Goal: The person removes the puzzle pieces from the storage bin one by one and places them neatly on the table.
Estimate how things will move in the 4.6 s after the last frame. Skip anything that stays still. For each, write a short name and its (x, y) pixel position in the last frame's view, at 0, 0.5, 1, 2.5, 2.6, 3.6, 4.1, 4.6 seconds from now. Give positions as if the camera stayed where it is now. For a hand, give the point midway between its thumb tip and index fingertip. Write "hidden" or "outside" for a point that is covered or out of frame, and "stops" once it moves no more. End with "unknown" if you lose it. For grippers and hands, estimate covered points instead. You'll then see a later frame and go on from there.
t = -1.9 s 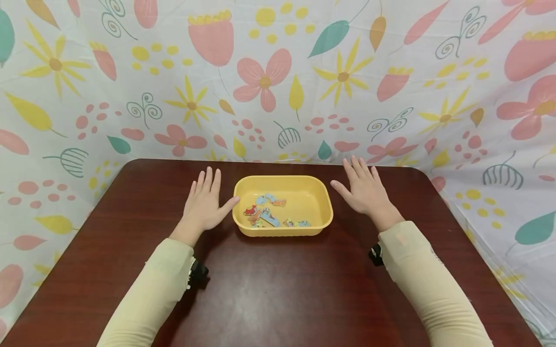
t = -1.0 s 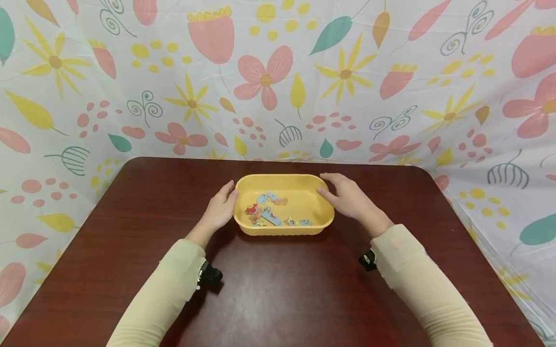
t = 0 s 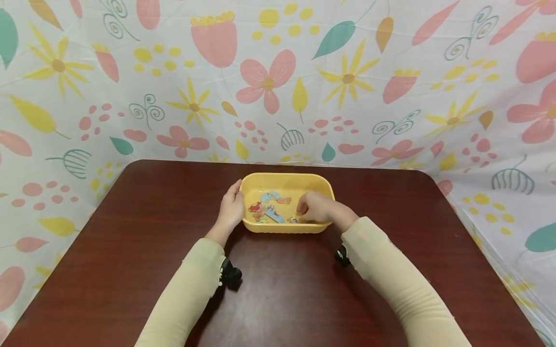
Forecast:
blue and yellow puzzle piece: (295, 220) (295, 220) (295, 213) (302, 194) (304, 192) (329, 189) (342, 188) (351, 192)
right hand: (308, 218) (311, 220) (308, 215) (313, 192) (315, 190) (343, 183) (356, 182) (367, 185)

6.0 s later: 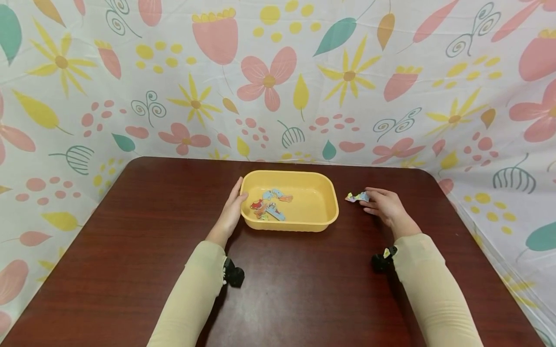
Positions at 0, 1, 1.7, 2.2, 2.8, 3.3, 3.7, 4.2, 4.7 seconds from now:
right hand: (376, 189) (383, 187) (377, 182) (365, 179) (351, 177) (338, 177) (326, 180) (310, 186) (295, 195)

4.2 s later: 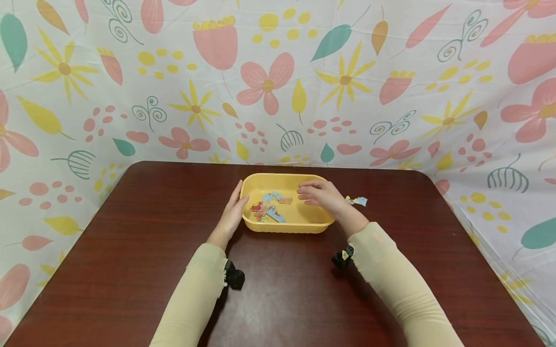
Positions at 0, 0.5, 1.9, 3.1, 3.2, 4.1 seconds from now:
long light blue puzzle piece: (275, 216) (275, 216) (275, 212) (278, 208) (279, 208) (293, 200)
right hand: (309, 187) (294, 197) (291, 216) (294, 209) (295, 208) (308, 196)

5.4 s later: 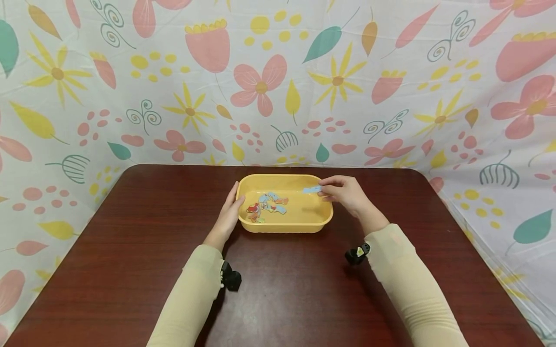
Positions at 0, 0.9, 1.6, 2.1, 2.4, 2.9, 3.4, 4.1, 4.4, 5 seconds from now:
long light blue puzzle piece: (313, 190) (336, 189) (360, 191) (369, 195) (372, 199) stops
right hand: (329, 185) (352, 184) (377, 188) (386, 192) (390, 195) (390, 194) (388, 196) (388, 196) (388, 195) (384, 191)

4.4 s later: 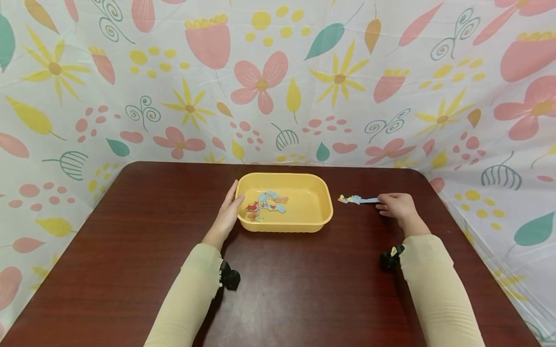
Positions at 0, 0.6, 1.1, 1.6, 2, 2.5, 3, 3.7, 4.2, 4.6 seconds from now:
right hand: (389, 195) (384, 191) (370, 187) (352, 184) (335, 181) (315, 184) (301, 189) (292, 201) (288, 207) (291, 207)

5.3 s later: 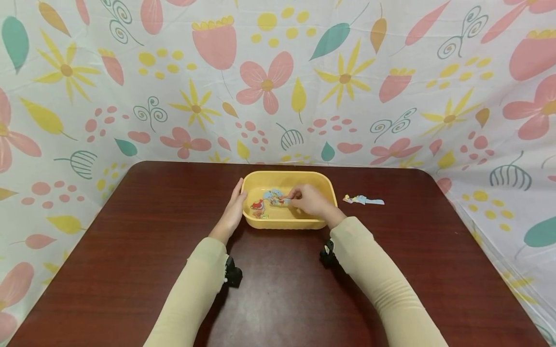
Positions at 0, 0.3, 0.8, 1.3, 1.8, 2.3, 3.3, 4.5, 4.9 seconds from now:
blue puzzle piece with red patch: (281, 201) (282, 199) (288, 196) (297, 193) (308, 189) (324, 183) (359, 187) (395, 193) (399, 197)
right hand: (298, 202) (299, 199) (306, 195) (315, 192) (326, 188) (343, 183) (378, 182) (417, 187) (421, 191)

